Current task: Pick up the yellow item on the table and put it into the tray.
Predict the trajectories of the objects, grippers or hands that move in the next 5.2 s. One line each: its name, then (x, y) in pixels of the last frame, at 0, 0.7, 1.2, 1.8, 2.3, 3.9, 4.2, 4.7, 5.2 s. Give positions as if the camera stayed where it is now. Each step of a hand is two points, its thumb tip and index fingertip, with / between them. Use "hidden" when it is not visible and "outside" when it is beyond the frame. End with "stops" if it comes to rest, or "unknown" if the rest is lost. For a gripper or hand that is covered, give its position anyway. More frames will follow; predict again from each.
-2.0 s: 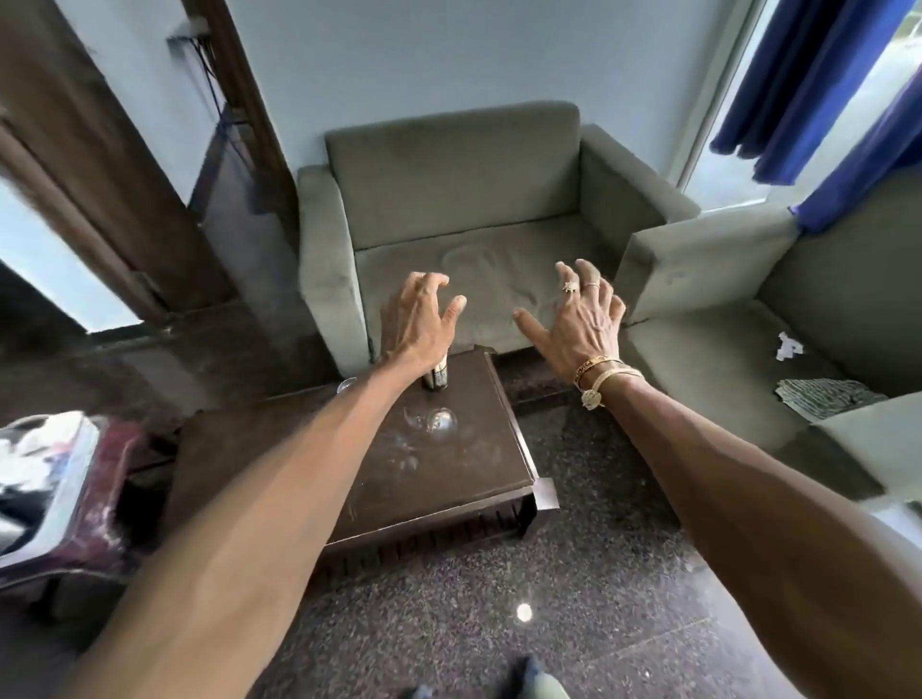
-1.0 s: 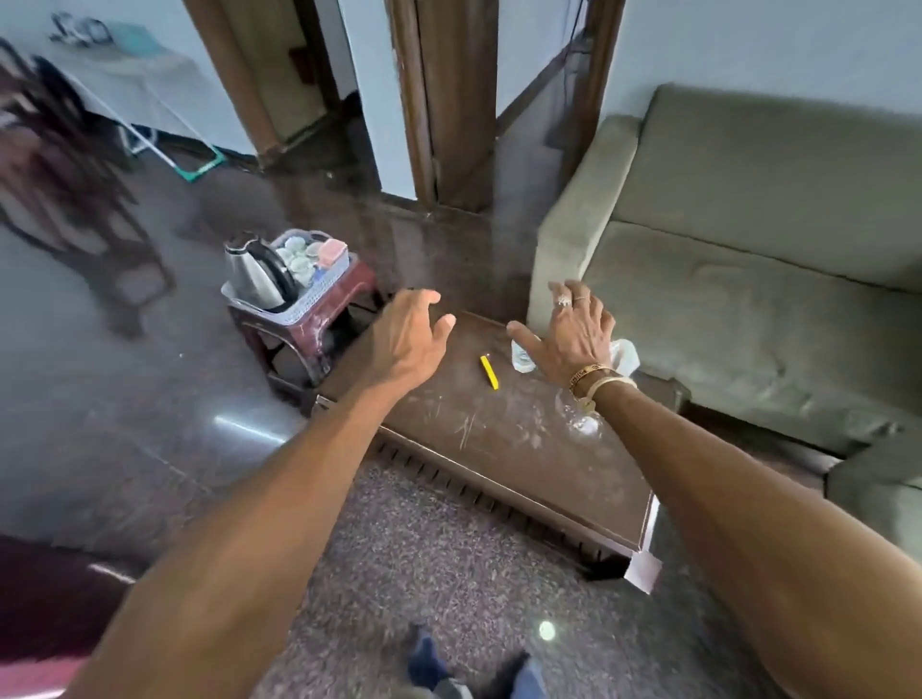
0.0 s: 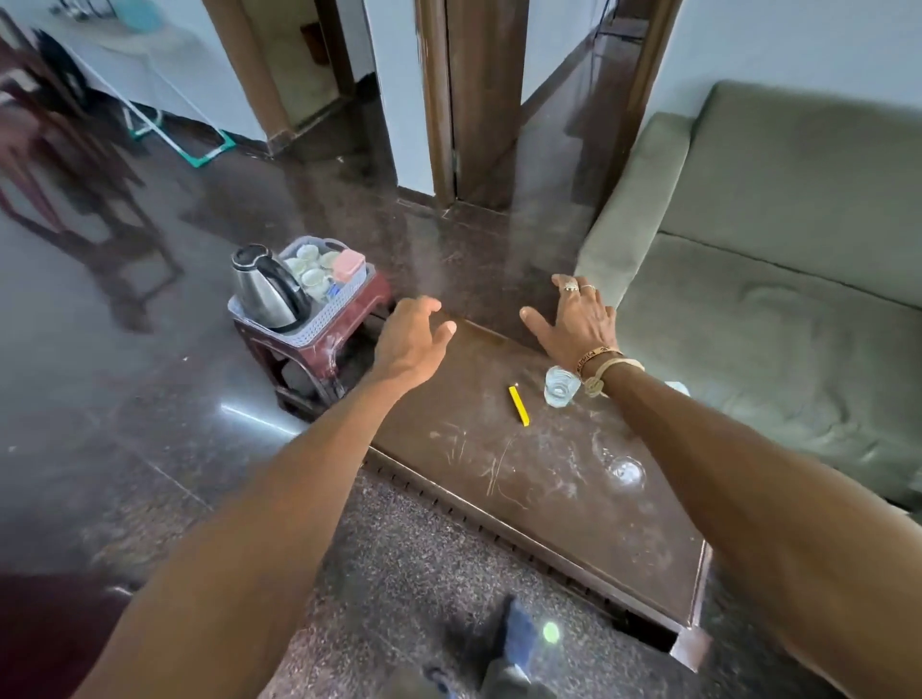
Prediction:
yellow stick-shaped item: (519, 405) (519, 405) (519, 405) (519, 405) (515, 407) (310, 293) (304, 251) (329, 271) (340, 286)
left hand: (451, 325)/(437, 307) (463, 323)/(454, 314) (492, 360)/(485, 359) (508, 400)/(503, 404) (508, 411)/(520, 403) (280, 290)/(290, 280) (265, 241)/(278, 239) (300, 251)/(306, 243) (317, 261)/(318, 254)
right hand: (525, 309)/(556, 281) (507, 315)/(530, 299) (519, 350)/(543, 350) (533, 396)/(531, 400) (520, 409)/(512, 410) (300, 288)/(294, 290) (295, 243)/(290, 244) (314, 253)/(306, 259) (319, 266)/(316, 268)

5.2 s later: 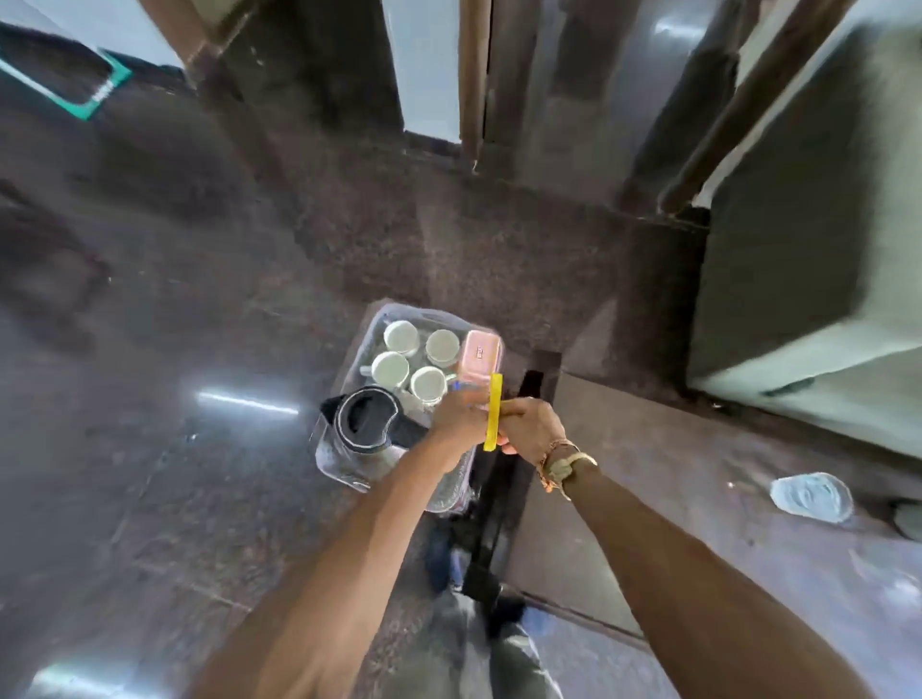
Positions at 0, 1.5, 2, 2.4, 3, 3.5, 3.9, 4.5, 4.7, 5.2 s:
yellow stick-shaped item: (493, 412) (464, 399) (464, 399) (464, 399) hidden hidden hidden hidden hidden hidden
left hand: (496, 422)/(497, 411) (512, 449)/(513, 449) (689, 534)/(695, 513) outside outside outside outside outside (899, 599)/(859, 555) (783, 529)/(768, 469)
right hand: (495, 424)/(486, 425) (531, 463)/(534, 458) (797, 574)/(785, 545) outside outside outside outside outside outside (809, 529)/(836, 476)

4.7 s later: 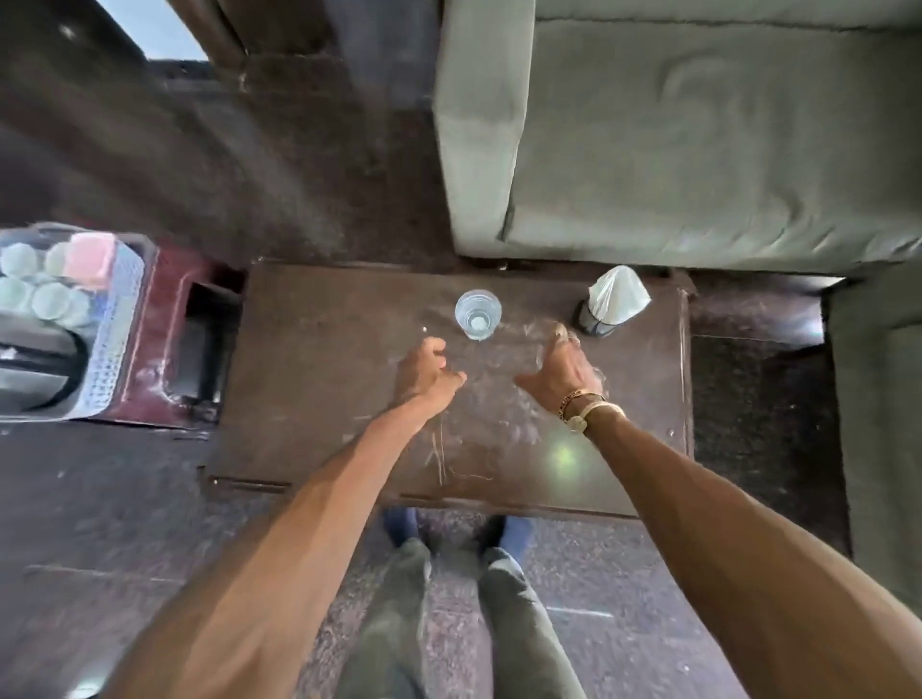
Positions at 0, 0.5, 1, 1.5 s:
clear drinking glass: (478, 314) (478, 314) (451, 307) (391, 299)
left hand: (464, 376)/(442, 348) (460, 354)/(442, 301) (453, 333)/(441, 295) (394, 322)/(383, 288)
right hand: (512, 380)/(549, 333) (472, 346)/(498, 289) (434, 332)/(463, 289) (379, 326)/(402, 284)

